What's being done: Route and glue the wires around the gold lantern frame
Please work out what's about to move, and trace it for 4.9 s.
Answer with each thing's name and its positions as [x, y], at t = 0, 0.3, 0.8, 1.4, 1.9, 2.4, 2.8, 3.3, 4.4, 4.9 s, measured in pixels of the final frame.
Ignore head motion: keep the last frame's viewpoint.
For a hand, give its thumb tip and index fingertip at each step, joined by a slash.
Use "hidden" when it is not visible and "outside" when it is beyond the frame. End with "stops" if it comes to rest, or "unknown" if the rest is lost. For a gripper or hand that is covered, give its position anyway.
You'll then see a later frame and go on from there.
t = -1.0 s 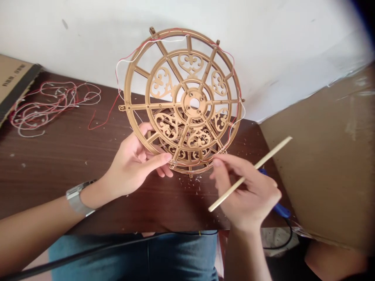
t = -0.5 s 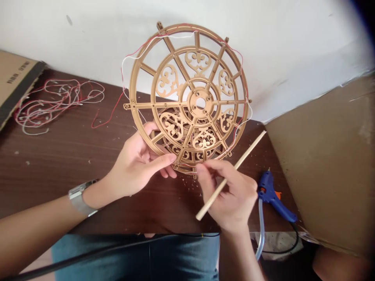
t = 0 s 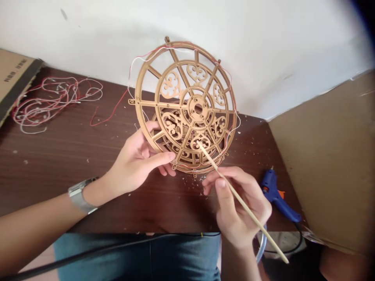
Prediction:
gold round lantern frame with wires: [196, 108] [195, 116] [195, 121] [192, 127] [202, 131] [208, 132] [204, 132] [204, 133] [206, 123] [198, 133]
thin wooden stick: [240, 200] [252, 199] [251, 196] [274, 191] [273, 174] [248, 160] [264, 179] [276, 196] [305, 226] [297, 204]
left hand: [179, 157]/[170, 132] [179, 157]/[171, 133] [180, 159]/[172, 136] [183, 163]/[171, 145] [185, 173]/[175, 149] [186, 174]/[177, 147] [187, 171]/[178, 147] [186, 169]/[178, 148] [160, 133]/[165, 125] [157, 130]/[158, 130]
right hand: [218, 178]/[216, 172] [226, 189]/[209, 184] [221, 183]/[202, 181] [225, 178]/[208, 181] [210, 172]/[202, 180] [220, 160]/[208, 170] [233, 171]/[215, 173] [212, 180]/[205, 184] [276, 197]/[252, 172] [248, 194]/[229, 191]

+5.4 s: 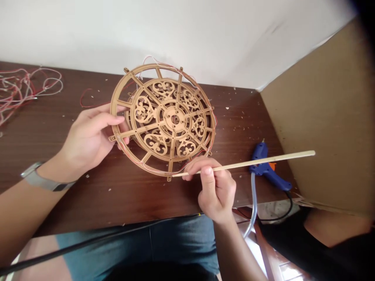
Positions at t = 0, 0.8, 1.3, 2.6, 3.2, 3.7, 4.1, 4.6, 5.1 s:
gold round lantern frame with wires: [172, 120] [173, 123] [173, 123] [174, 122] [175, 122] [171, 122] [167, 124] [158, 120] [156, 121]
thin wooden stick: [244, 164] [240, 164] [233, 161] [228, 157] [230, 156] [236, 166] [274, 175] [272, 176] [263, 167]
left hand: [125, 121]/[131, 119] [131, 116]/[132, 123] [132, 118]/[131, 127] [133, 118]/[140, 119] [134, 119]/[138, 120] [129, 115]/[133, 123] [122, 110]/[128, 118] [112, 104]/[118, 97] [110, 101]/[116, 95]
right hand: [202, 169]/[190, 176] [189, 168]/[184, 177] [186, 166]/[180, 174] [197, 160]/[186, 172] [201, 160]/[191, 177] [213, 166]/[194, 177] [231, 162]/[223, 168] [212, 161]/[203, 163] [200, 160]/[195, 165]

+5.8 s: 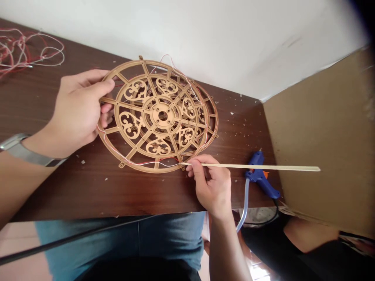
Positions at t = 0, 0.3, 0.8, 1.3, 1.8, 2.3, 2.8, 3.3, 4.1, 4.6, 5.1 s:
gold round lantern frame with wires: [161, 116] [160, 116] [161, 119] [161, 120] [160, 120] [161, 123] [160, 123] [160, 124] [162, 131] [221, 96] [219, 85]
thin wooden stick: [251, 166] [253, 170] [249, 169] [247, 168] [252, 206] [257, 215] [239, 176] [240, 173] [269, 191] [257, 194] [250, 202]
left hand: [120, 85]/[122, 82] [119, 85]/[123, 80] [120, 87]/[118, 74] [119, 87]/[119, 74] [118, 87]/[119, 76] [118, 86]/[119, 74] [116, 88]/[117, 72] [120, 85]/[118, 70] unknown
right hand: [194, 160]/[188, 167] [200, 160]/[192, 167] [192, 167]/[186, 173] [188, 166]/[184, 173] [184, 173]/[181, 177] [186, 180]/[181, 182] [189, 173]/[182, 177] [189, 180]/[187, 184] [228, 131]/[209, 132] [258, 141]/[242, 133] [255, 148]/[250, 132]

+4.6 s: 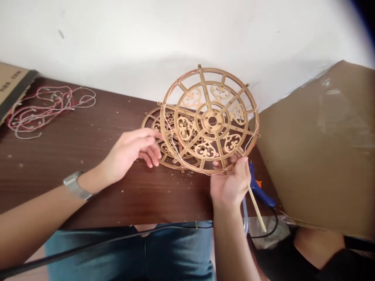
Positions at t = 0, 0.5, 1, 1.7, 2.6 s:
gold round lantern frame with wires: [212, 121] [208, 116] [204, 114] [192, 110] [204, 111]
thin wooden stick: [253, 200] [244, 203] [240, 207] [225, 193] [232, 195]
left hand: [156, 137]/[163, 139] [166, 157]/[164, 148] [160, 155]/[158, 148] [150, 145]/[147, 139] [159, 155]/[152, 146]
right hand: [245, 154]/[233, 148] [241, 158]/[237, 147] [234, 160]/[233, 153] [199, 163]/[211, 148] [200, 161]/[213, 153]

